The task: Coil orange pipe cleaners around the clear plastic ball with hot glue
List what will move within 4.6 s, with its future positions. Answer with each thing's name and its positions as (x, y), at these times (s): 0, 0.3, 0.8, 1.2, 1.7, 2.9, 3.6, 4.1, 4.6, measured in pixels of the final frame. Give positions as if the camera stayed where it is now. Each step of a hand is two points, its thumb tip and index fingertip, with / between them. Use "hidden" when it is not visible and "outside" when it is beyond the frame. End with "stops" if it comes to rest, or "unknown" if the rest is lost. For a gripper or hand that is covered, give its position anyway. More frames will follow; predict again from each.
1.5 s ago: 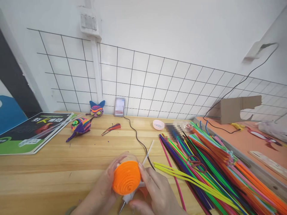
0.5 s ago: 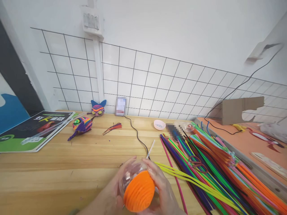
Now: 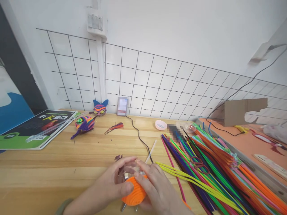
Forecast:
clear plastic ball with orange pipe cleaner coil: (133, 185) (132, 185) (131, 185) (125, 176) (117, 157) (127, 177) (127, 174) (124, 168) (119, 160)
left hand: (129, 184)/(135, 159) (132, 178)/(136, 160) (132, 178)/(136, 161) (125, 164)/(130, 152) (116, 147)/(116, 142) (127, 184)/(128, 162) (127, 176)/(126, 156) (120, 156)/(123, 158) (116, 150)/(117, 153)
right hand: (140, 186)/(135, 175) (140, 185)/(133, 176) (139, 188)/(134, 176) (144, 181)/(144, 163) (153, 180)/(147, 180) (141, 187)/(141, 164) (142, 195)/(141, 169) (149, 180)/(142, 168) (146, 171)/(146, 175)

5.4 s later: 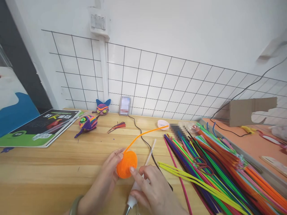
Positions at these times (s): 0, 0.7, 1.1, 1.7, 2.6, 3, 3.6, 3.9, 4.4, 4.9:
clear plastic ball with orange pipe cleaner coil: (126, 164) (123, 161) (122, 159) (122, 160) (124, 164) stops
white hot glue gun: (137, 190) (138, 187) (141, 181) (164, 161) (161, 167) (161, 167) (162, 167) stops
left hand: (124, 152)/(127, 149) (120, 149)/(124, 146) (119, 150)/(121, 143) (119, 155)/(121, 142) (121, 161)/(127, 146) stops
right hand: (134, 186)/(131, 169) (147, 183)/(153, 188) (146, 191)/(148, 190) (165, 169)/(159, 175) (162, 177)/(157, 178) (162, 177)/(157, 180) (162, 176)/(158, 180) (162, 178)/(158, 182) (162, 177)/(153, 166) (162, 178)/(156, 177)

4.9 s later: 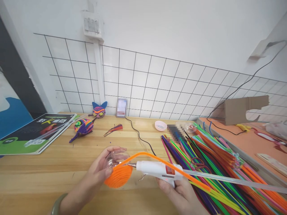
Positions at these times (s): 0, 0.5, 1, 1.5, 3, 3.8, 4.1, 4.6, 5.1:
clear plastic ball with orange pipe cleaner coil: (118, 169) (117, 169) (112, 159) (119, 173) (124, 187) (125, 181) (126, 181) (129, 178) (142, 187)
white hot glue gun: (158, 170) (159, 169) (144, 176) (142, 180) stops
left hand: (114, 167)/(121, 150) (112, 164)/(120, 149) (107, 153)/(112, 142) (114, 169)/(122, 152) (117, 180)/(130, 164) (114, 169)/(126, 157) stops
right hand: (158, 181)/(153, 180) (158, 180)/(155, 184) (149, 172)/(154, 186) (150, 168)/(147, 174) (149, 189)/(139, 185) (146, 193)/(140, 174) (143, 195)/(142, 172) (145, 202)/(144, 171) (141, 211)/(152, 169)

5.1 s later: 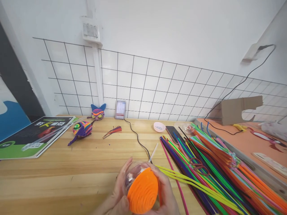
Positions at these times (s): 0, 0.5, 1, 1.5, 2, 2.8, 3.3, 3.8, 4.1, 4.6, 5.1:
clear plastic ball with orange pipe cleaner coil: (141, 188) (138, 186) (134, 189) (131, 190) (130, 190) (128, 190) (124, 184) (116, 166) (113, 162) (113, 162) (112, 168)
white hot glue gun: (132, 192) (132, 192) (132, 192) (132, 192) (132, 192) (132, 192) (132, 192) (132, 192) (132, 192) (134, 188) (150, 177)
right hand: (140, 212)/(150, 170) (136, 200)/(146, 173) (138, 196)/(139, 180) (139, 188)/(131, 183) (137, 190)/(129, 184) (140, 188)/(132, 183) (136, 192)/(138, 170) (148, 176)/(147, 164) (145, 179)/(150, 188) (146, 190)/(149, 195) (149, 182)/(149, 177)

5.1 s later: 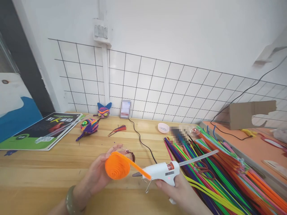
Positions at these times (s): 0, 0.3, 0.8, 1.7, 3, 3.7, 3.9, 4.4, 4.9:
clear plastic ball with orange pipe cleaner coil: (118, 165) (118, 166) (122, 171) (123, 174) (123, 174) (123, 174) (123, 174) (121, 171) (117, 164)
white hot glue gun: (161, 172) (164, 172) (164, 174) (162, 176) (161, 178) (162, 178) (161, 178) (164, 176) (146, 193)
left hand: (112, 153)/(120, 147) (113, 153)/(122, 147) (118, 158)/(128, 153) (119, 160)/(129, 155) (119, 161)/(130, 155) (118, 160)/(129, 154) (119, 161)/(130, 156) (119, 158)/(129, 153) (114, 153)/(122, 148)
right hand: (154, 181)/(154, 176) (156, 182)/(154, 176) (154, 181)/(154, 178) (153, 182)/(157, 183) (153, 183)/(156, 185) (152, 184)/(156, 186) (152, 182)/(157, 185) (155, 182)/(158, 180) (147, 193)/(150, 202)

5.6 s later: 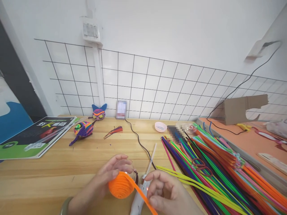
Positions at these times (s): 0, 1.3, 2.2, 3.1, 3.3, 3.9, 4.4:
clear plastic ball with orange pipe cleaner coil: (122, 182) (124, 180) (125, 184) (126, 183) (127, 183) (133, 185) (138, 187)
left hand: (119, 170)/(126, 158) (121, 171)/(127, 159) (120, 171)/(128, 161) (119, 167)/(127, 159) (118, 168)/(127, 155) (121, 183)/(128, 157) (120, 179)/(131, 160)
right hand: (150, 201)/(146, 184) (146, 194)/(145, 193) (145, 187)/(138, 189) (146, 188)/(137, 183) (143, 193)/(139, 180) (132, 211)/(146, 176) (133, 209)/(147, 177)

